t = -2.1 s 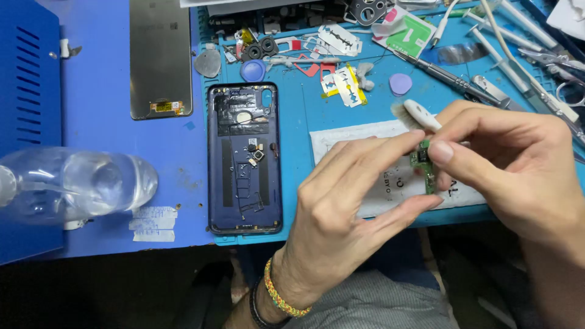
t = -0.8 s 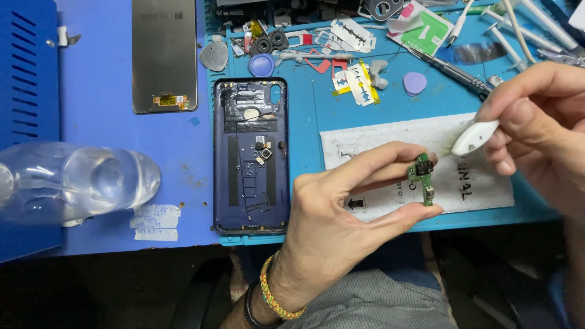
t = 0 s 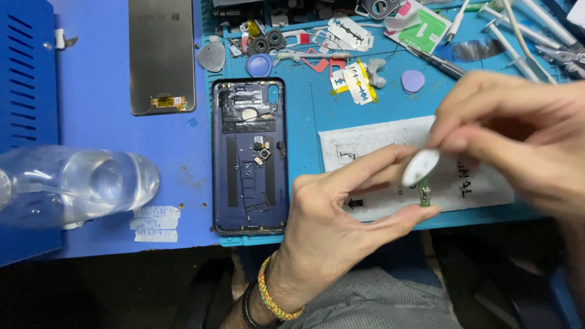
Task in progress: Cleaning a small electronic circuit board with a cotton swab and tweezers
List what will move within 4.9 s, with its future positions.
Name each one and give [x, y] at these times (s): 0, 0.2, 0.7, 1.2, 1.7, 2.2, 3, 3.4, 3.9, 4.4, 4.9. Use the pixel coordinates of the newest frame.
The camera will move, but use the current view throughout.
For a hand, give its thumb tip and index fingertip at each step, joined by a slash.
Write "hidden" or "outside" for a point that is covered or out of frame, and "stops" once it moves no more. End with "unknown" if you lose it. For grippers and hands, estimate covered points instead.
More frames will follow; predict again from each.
white toothbrush: [423, 164] [437, 141] [424, 160] [419, 173] [434, 171] [457, 159] [485, 124] [483, 137] [428, 166] [428, 152] [446, 147]
left hand: [435, 217]/[412, 151] [436, 216]/[414, 151] [439, 214]/[415, 151] [442, 224]/[414, 155] [443, 222]/[414, 158] [447, 229]/[423, 159] [441, 224]/[419, 161] [442, 224]/[420, 159] [437, 226]/[411, 156] [436, 219]/[410, 152] [438, 220]/[414, 153]
right hand: [443, 126]/[436, 130] [455, 111]/[449, 117] [439, 128]/[435, 138] [438, 143]/[432, 149] [455, 147]/[444, 148] [499, 132]/[483, 134] [532, 104]/[507, 105] [525, 109]/[502, 116] [453, 140]/[444, 145] [448, 122]/[442, 126] [468, 124]/[459, 125]

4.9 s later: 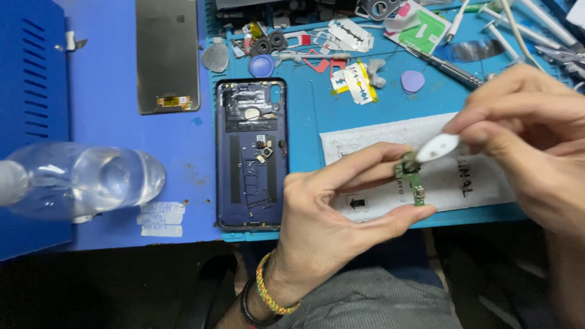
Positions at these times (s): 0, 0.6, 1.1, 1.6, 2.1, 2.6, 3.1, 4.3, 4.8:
white toothbrush: [441, 146] [407, 167] [446, 150] [470, 113] [455, 144] [443, 131] [447, 109] [477, 106] [484, 109]
left hand: [431, 218]/[408, 152] [430, 213]/[409, 149] [435, 212]/[411, 152] [432, 221]/[411, 157] [433, 219]/[410, 155] [434, 219]/[416, 160] [434, 225]/[417, 171] [439, 220]/[416, 159] [442, 221]/[416, 157]
right hand: [462, 124]/[453, 125] [422, 140]/[417, 137] [480, 120]/[467, 127] [501, 90]/[491, 95] [479, 119]/[468, 122] [471, 97]/[462, 108] [478, 78]/[465, 99] [524, 90]/[504, 90] [530, 93]/[506, 93]

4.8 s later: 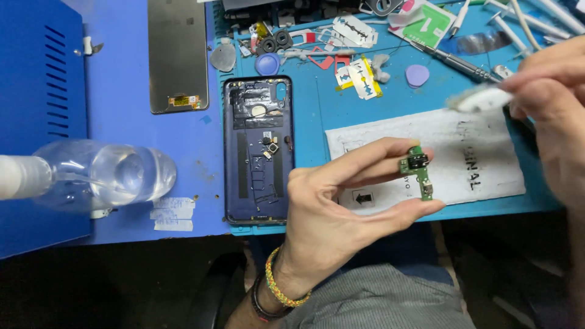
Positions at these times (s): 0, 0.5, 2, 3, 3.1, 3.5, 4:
small green circuit board: [420, 170] [423, 167] [419, 171] [418, 159] [413, 161] [406, 169] [402, 156]
white toothbrush: [485, 101] [491, 106] [440, 144] [437, 145] [435, 143] [426, 137] [434, 121]
left hand: [440, 211]/[414, 148] [439, 207]/[415, 142] [438, 208]/[413, 148] [445, 187]/[406, 134] [443, 189]/[400, 133] [433, 179]/[386, 158] [402, 157]/[404, 147]
right hand: [531, 83]/[508, 84] [534, 95]/[516, 93] [459, 114]/[453, 118] [448, 134]/[445, 131] [440, 154]/[432, 150] [427, 158]/[427, 128] [423, 149]/[442, 128]

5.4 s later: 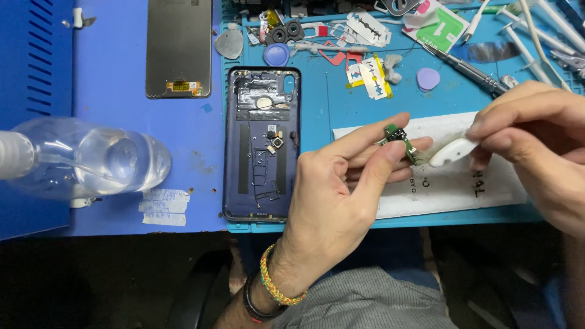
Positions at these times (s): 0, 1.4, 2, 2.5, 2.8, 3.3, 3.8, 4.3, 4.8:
small green circuit board: [401, 142] [405, 150] [402, 149] [402, 148] [402, 148] [400, 149] [402, 149] [404, 153] [406, 154]
white toothbrush: [457, 150] [436, 142] [413, 183] [423, 170] [432, 155] [439, 149] [441, 170] [419, 195] [436, 133]
left hand: [402, 150]/[409, 116] [398, 157]/[407, 122] [399, 157]/[410, 127] [398, 158]/[409, 129] [399, 155]/[413, 132] [394, 152]/[407, 137] [399, 152]/[410, 122] stops
right hand: [489, 130]/[480, 130] [452, 113]/[445, 122] [425, 160]/[413, 162] [443, 139]/[433, 143] [449, 124]/[441, 136] [461, 121]/[449, 126] [469, 141]/[455, 149] [442, 174]/[431, 173] [469, 100]/[450, 112]

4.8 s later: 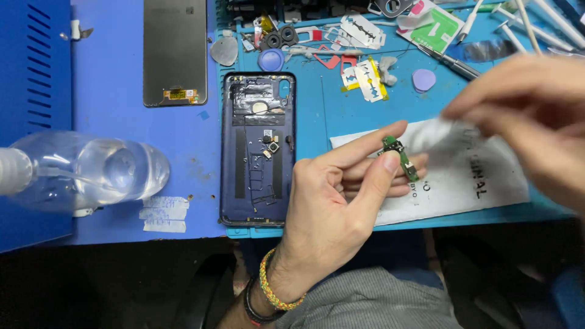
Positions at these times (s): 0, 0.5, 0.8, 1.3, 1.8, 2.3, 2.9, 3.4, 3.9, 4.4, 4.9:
small green circuit board: [401, 156] [401, 159] [401, 154] [408, 148] [430, 162] [431, 169] [435, 169] [436, 169] [436, 169] [432, 165] [431, 164]
white toothbrush: [432, 133] [451, 129] [458, 115] [460, 133] stops
left hand: [398, 161]/[407, 127] [399, 163]/[407, 128] [399, 161]/[398, 109] [408, 150]/[405, 104] [435, 175]/[420, 124] [425, 162]/[421, 128] [418, 163]/[423, 132] [425, 162]/[423, 131] [418, 153]/[427, 140] [416, 159]/[424, 127] [422, 162]/[424, 122]
right hand: [464, 100]/[446, 112] [495, 103]/[469, 108] [491, 103]/[480, 100] [418, 173]/[432, 146] [454, 168]/[454, 147] [475, 176]/[463, 156] [474, 175]/[466, 155] [484, 173]/[469, 163] [484, 170]/[469, 162] [464, 167]/[463, 161] [463, 168]/[460, 160]

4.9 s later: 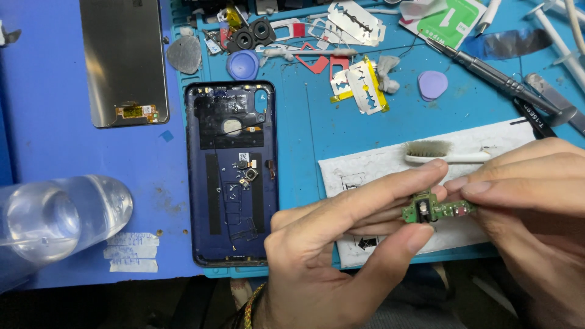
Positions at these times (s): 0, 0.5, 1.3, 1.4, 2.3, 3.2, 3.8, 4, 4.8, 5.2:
left hand: [426, 224]/[429, 168] [425, 221]/[427, 168] [427, 225]/[418, 158] [428, 224]/[417, 158] [422, 221]/[422, 163] [417, 218]/[416, 171] [414, 216]/[418, 174] [425, 222]/[430, 178] [433, 229]/[422, 181] [438, 238]/[424, 179]
right hand: [475, 203]/[472, 194] [470, 201]/[470, 194] [462, 202]/[467, 197] [466, 202]/[464, 195] [466, 200]/[467, 195] [458, 206]/[468, 171] [458, 202]/[466, 183] [467, 198]/[468, 185] [468, 206]/[476, 196] [469, 199]/[476, 193]

